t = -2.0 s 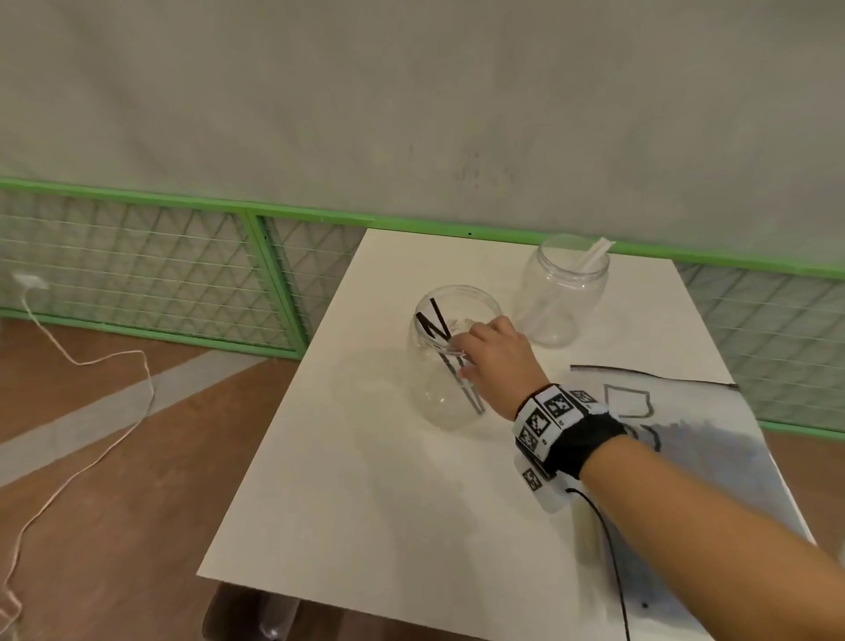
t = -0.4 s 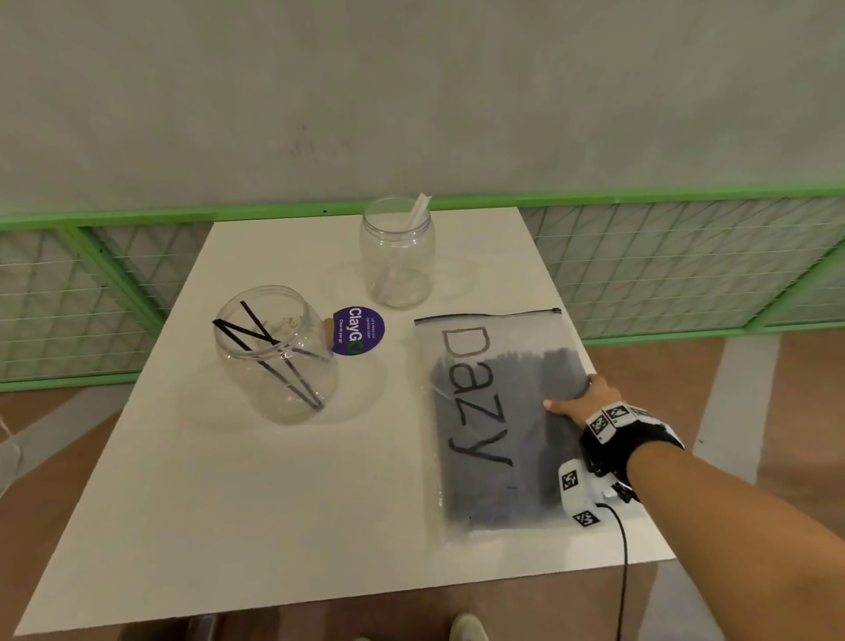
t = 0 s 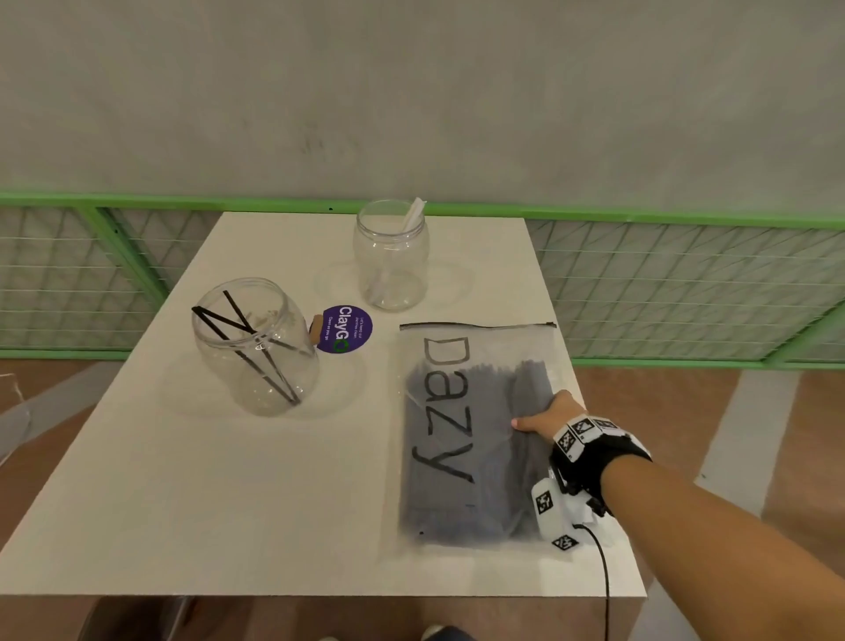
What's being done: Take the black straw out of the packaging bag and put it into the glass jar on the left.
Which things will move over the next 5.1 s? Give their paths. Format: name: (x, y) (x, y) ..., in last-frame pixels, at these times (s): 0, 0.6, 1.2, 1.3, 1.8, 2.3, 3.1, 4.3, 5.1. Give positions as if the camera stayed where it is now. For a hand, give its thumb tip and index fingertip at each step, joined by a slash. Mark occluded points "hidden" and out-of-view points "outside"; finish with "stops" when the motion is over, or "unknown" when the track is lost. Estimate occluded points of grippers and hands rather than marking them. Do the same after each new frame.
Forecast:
frosted Dazy zip bag of black straws: hidden (368, 416) (189, 389) (165, 388) (126, 398) (167, 397) (173, 379) (193, 409) (223, 432)

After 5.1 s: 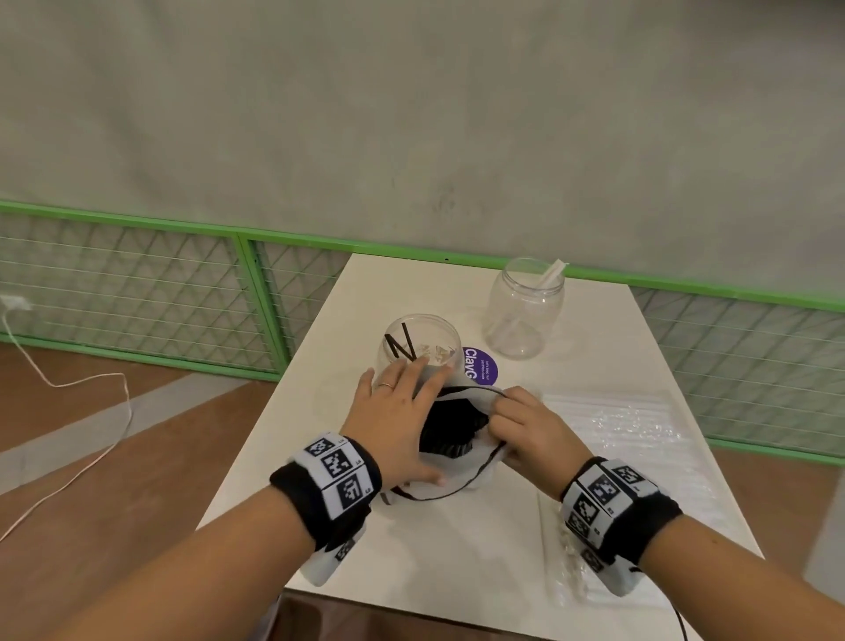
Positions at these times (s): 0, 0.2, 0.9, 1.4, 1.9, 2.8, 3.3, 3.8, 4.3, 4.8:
frosted Dazy zip bag of black straws: (444, 447) (450, 447) (452, 449) (449, 446) (443, 467) (442, 465) (441, 468) (440, 469) (424, 479) (424, 468)
left hand: (450, 474)/(451, 359) (446, 450)/(444, 363) (452, 459)/(443, 367) (459, 467)/(454, 369) (468, 454)/(445, 419) (409, 394)/(422, 394) (413, 396)/(422, 405) (418, 387)/(419, 399) (405, 424)/(405, 408) (402, 414)/(408, 416)
right hand: (488, 428)/(496, 435) (490, 466)/(494, 458) (469, 457)/(487, 376) (478, 444)/(486, 367) (465, 474)/(471, 444) (494, 456)/(483, 438) (484, 491)/(473, 405) (480, 492)/(467, 405) (453, 496)/(452, 420) (440, 484)/(451, 394)

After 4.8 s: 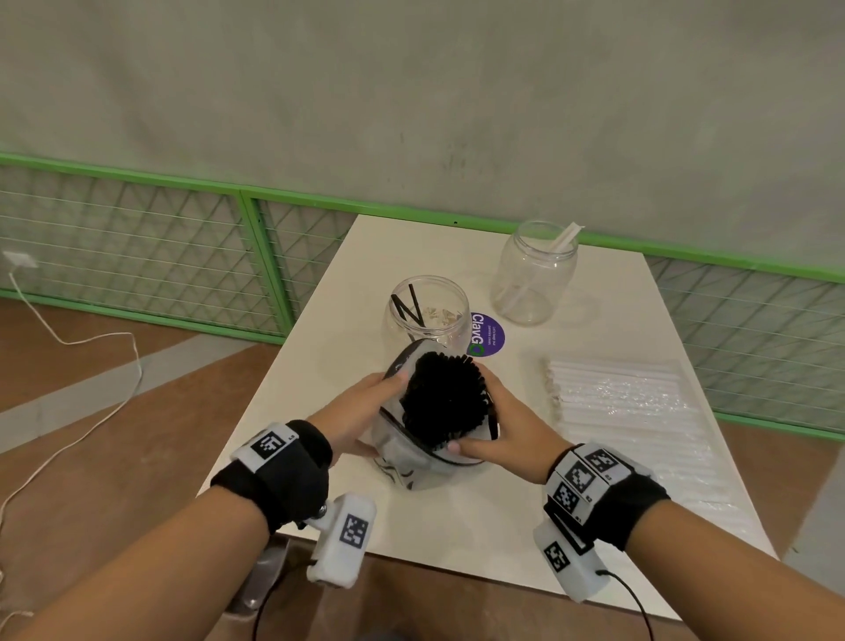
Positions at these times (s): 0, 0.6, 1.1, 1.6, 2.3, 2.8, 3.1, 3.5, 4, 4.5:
frosted Dazy zip bag of black straws: (429, 427) (437, 432) (441, 431) (441, 427) (441, 424) (433, 431) (434, 433) (434, 434) (417, 422) (410, 432)
left hand: (408, 373)/(414, 377) (389, 408)/(421, 392) (378, 382)/(375, 379) (403, 446)/(408, 433) (408, 451)/(407, 438) (404, 456)/(399, 449) (439, 446)/(395, 402) (402, 407)/(373, 334) (372, 387)/(383, 357) (414, 441)/(367, 327)
right hand: (445, 443)/(459, 354) (460, 454)/(463, 375) (466, 432)/(476, 401) (462, 454)/(482, 392) (469, 439)/(484, 420) (461, 445)/(478, 445) (456, 446)/(479, 453) (462, 454)/(478, 399) (442, 410)/(455, 383) (436, 412)/(448, 396)

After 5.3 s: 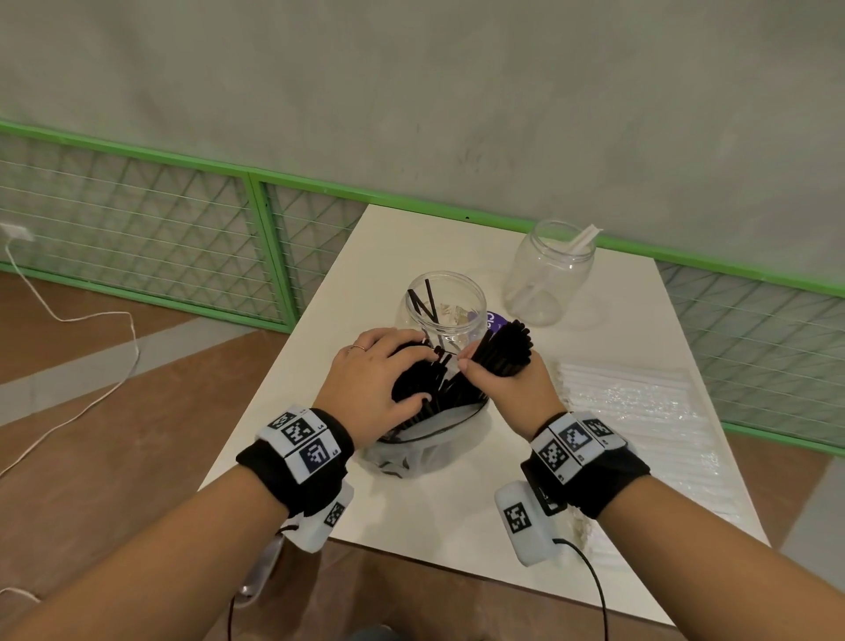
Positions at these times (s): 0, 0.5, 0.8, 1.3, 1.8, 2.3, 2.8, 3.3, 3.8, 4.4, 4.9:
frosted Dazy zip bag of black straws: (422, 426) (423, 422) (430, 421) (433, 414) (434, 413) (422, 417) (371, 395) (329, 399) stops
bundle of black straws: (488, 363) (507, 335) (564, 250) (478, 273) (438, 308) stops
left hand: (426, 395)/(435, 356) (433, 406)/(431, 352) (430, 405)/(432, 353) (430, 409)/(433, 355) (431, 400)/(432, 349) (413, 422)/(352, 323) (356, 403)/(343, 330) (329, 403)/(320, 316) (337, 385)/(356, 339) (328, 350)/(334, 332) (324, 346)/(333, 331)
right hand: (459, 361)/(462, 358) (486, 317)/(475, 326) (553, 216)/(555, 220) (467, 244)/(477, 249) (498, 304)/(489, 297) (437, 425)/(438, 363) (384, 394)/(392, 356) (348, 390)/(351, 376) (338, 394)/(354, 382) (357, 358)/(366, 353) (323, 382)/(372, 317)

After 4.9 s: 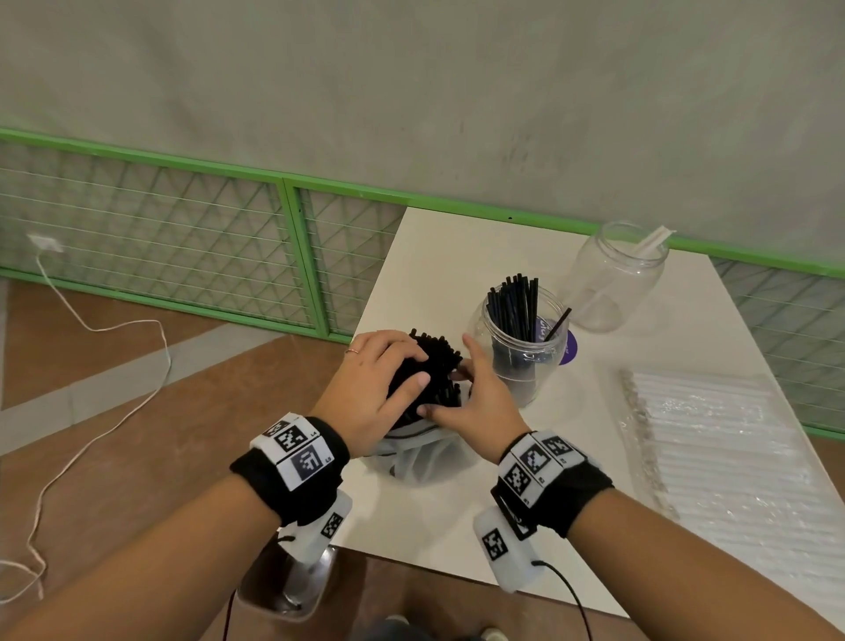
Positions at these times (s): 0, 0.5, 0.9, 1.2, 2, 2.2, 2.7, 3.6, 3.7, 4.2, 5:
frosted Dazy zip bag of black straws: (421, 427) (423, 424) (429, 423) (429, 422) (430, 420) stops
bundle of black straws: hidden (463, 369) (504, 335) (543, 305) (596, 244) (613, 236) (533, 318) hidden hidden hidden hidden
left hand: (425, 375)/(426, 356) (428, 397)/(430, 361) (425, 392)/(431, 365) (424, 391)/(430, 364) (424, 393)/(432, 366) stops
right hand: (416, 409)/(455, 336) (435, 375)/(438, 367) (501, 298)/(500, 300) (562, 251)/(568, 247) (603, 187)/(616, 178) (619, 175)/(626, 175) (527, 278)/(554, 256) (524, 269)/(516, 267) (524, 267)/(528, 254) (479, 296)/(491, 272) (512, 280)/(520, 263)

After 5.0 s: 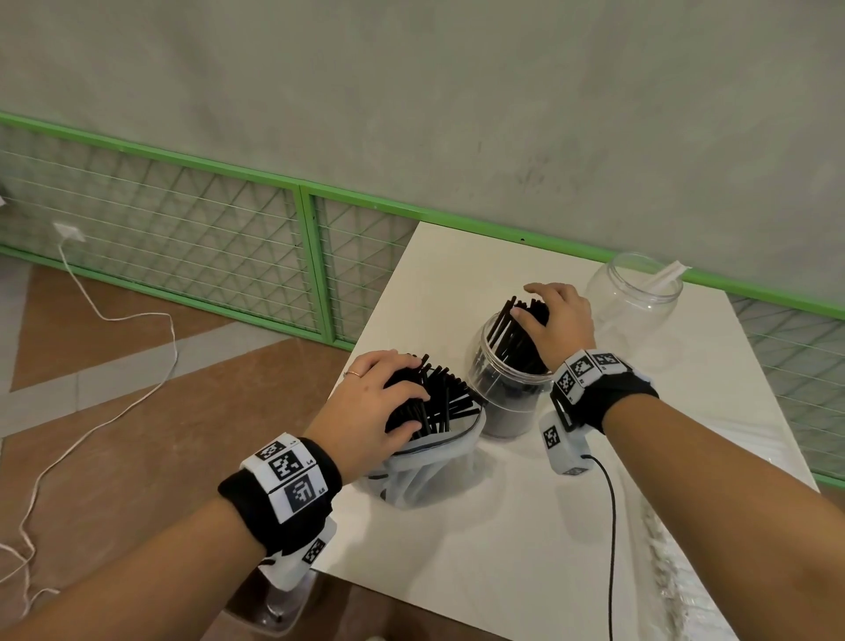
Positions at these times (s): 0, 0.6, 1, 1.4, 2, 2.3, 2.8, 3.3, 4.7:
frosted Dazy zip bag of black straws: (424, 449) (421, 453) (416, 456) (410, 459) (409, 454) (412, 452) (418, 455) (422, 454) (407, 460)
bundle of black straws: hidden hidden hidden hidden (431, 398) (456, 398) (505, 362) (588, 294) hidden
left hand: (417, 424)/(425, 399) (417, 426)/(426, 398) (415, 430)/(422, 391) (419, 425)/(425, 388) (413, 433)/(413, 354) (408, 427)/(413, 368) (397, 420)/(415, 368) (396, 421)/(418, 370) (411, 417)/(424, 367)
right hand: (516, 308)/(525, 291) (457, 421)/(464, 387) (443, 396)/(445, 374) (412, 455)/(427, 361) (404, 414)/(410, 398) (419, 409)/(438, 397) (494, 315)/(509, 310) (607, 230)/(617, 232) (383, 458)/(431, 348)

